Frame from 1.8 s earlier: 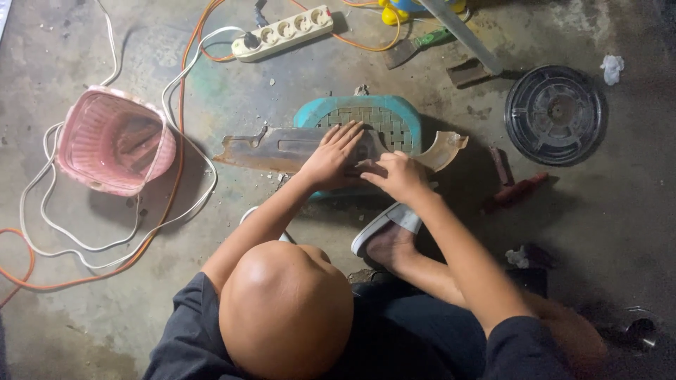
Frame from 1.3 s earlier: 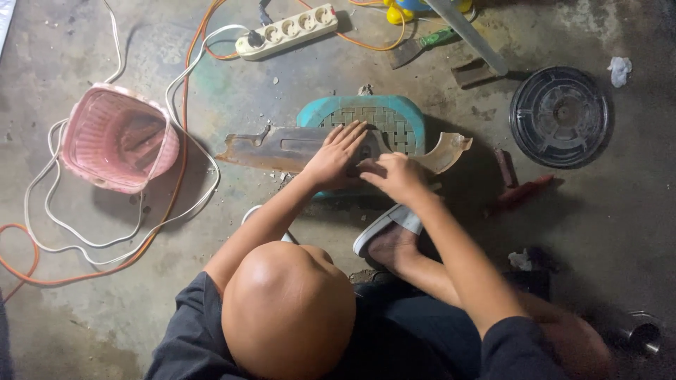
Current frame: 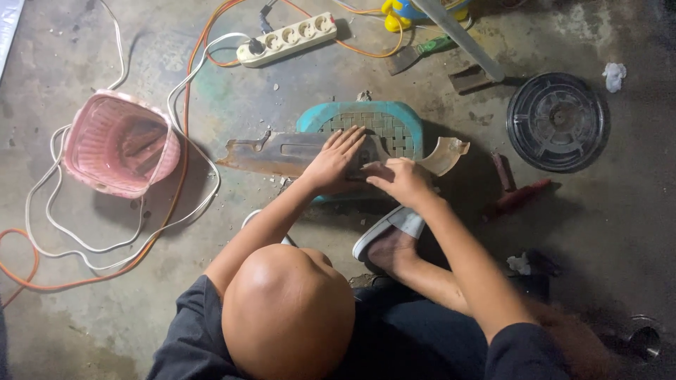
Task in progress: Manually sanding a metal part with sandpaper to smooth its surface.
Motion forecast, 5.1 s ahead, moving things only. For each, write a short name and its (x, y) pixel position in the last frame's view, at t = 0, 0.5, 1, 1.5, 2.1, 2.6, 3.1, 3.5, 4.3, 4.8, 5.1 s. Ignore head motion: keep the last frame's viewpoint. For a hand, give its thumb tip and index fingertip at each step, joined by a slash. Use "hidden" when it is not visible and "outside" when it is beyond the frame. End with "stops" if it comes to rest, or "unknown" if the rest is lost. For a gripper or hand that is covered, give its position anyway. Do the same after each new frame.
long rusty metal chain guard: (338, 157) (339, 158) (342, 161) (337, 148) (350, 160) (353, 160) (348, 161) (353, 161) stops
small folded piece of sandpaper: (376, 170) (362, 171) (404, 178) (400, 176) (382, 189) (395, 188) (395, 195) (430, 186) (439, 193) (430, 190) (399, 193)
left hand: (365, 188)/(366, 137) (362, 190)/(365, 138) (360, 194)/(368, 144) (338, 180)/(338, 160) (352, 194)/(353, 189) (354, 187)/(351, 186) (351, 186)/(346, 186) (355, 188)/(350, 187) (359, 195)/(356, 190) stops
right hand: (371, 176)/(386, 182) (359, 177)/(372, 178) (400, 188)/(411, 184) (397, 183)/(407, 183) (383, 196)/(385, 192) (408, 199)/(400, 189) (407, 203)/(404, 197) (438, 192)/(435, 188) (447, 202)/(440, 196) (441, 200)/(432, 188) (411, 201)/(401, 194)

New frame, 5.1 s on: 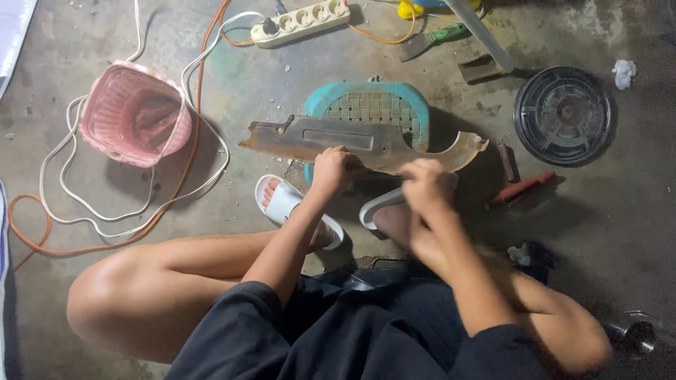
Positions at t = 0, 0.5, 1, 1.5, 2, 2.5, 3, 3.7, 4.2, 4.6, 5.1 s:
small folded piece of sandpaper: (401, 173) (398, 175) (387, 174) (407, 178) (413, 175) (369, 167) (403, 176) (413, 185) (375, 168) (349, 166) (335, 167)
left hand: (362, 172)/(359, 168) (360, 173)/(357, 166) (362, 170)/(358, 165) (358, 171)/(358, 160) (357, 171)/(356, 157) (347, 155)/(345, 132) (335, 138)/(326, 118) (337, 138)/(327, 119) (335, 133)/(326, 118) (334, 142)/(325, 119) (337, 137)/(330, 120)
right hand: (412, 181)/(403, 174) (399, 178)/(392, 174) (389, 177)/(384, 175) (408, 180)/(402, 176) (409, 178)/(419, 180) (367, 172)/(368, 167) (401, 179)/(400, 176) (408, 181)/(410, 179) (369, 170)/(370, 167) (349, 171)/(346, 166) (331, 169)/(333, 167)

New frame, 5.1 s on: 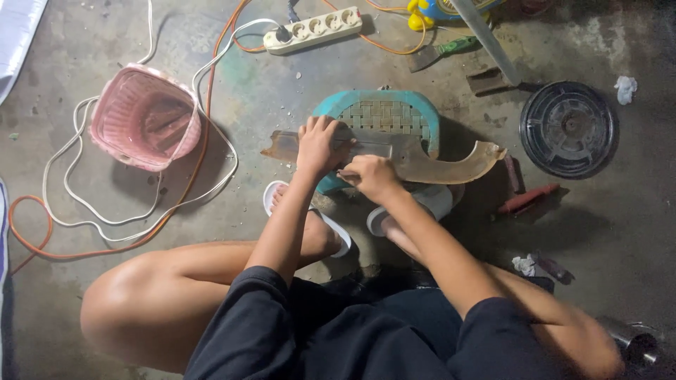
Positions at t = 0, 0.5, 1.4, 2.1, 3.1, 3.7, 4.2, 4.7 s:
small folded piece of sandpaper: (348, 175) (364, 175) (373, 176) (401, 178) (382, 174) (402, 175) (437, 176) (375, 175)
right hand: (343, 177)/(345, 175) (355, 176)/(360, 176) (365, 177)/(370, 176) (390, 178)/(397, 178) (372, 175)/(381, 176) (388, 175)/(398, 177) (422, 179)/(431, 179) (367, 176)/(373, 178)

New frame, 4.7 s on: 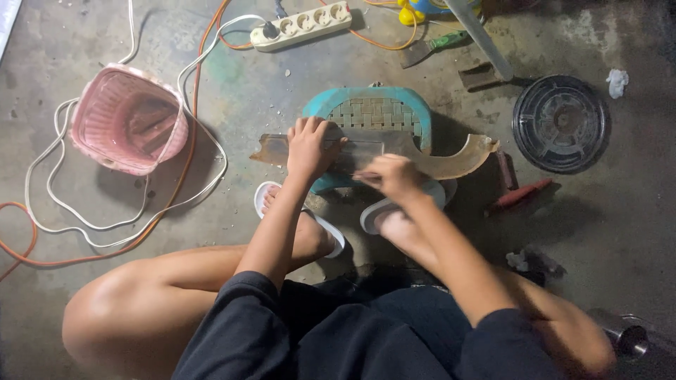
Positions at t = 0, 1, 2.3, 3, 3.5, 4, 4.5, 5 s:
small folded piece of sandpaper: (367, 175) (431, 175) (359, 172) (370, 173) (403, 175) (357, 168) (439, 175) (348, 170)
right hand: (358, 176)/(365, 178) (417, 177)/(424, 177) (349, 174)/(358, 174) (359, 176)/(366, 175) (389, 178)/(399, 178) (343, 171)/(358, 174) (420, 178)/(432, 177) (334, 174)/(342, 174)

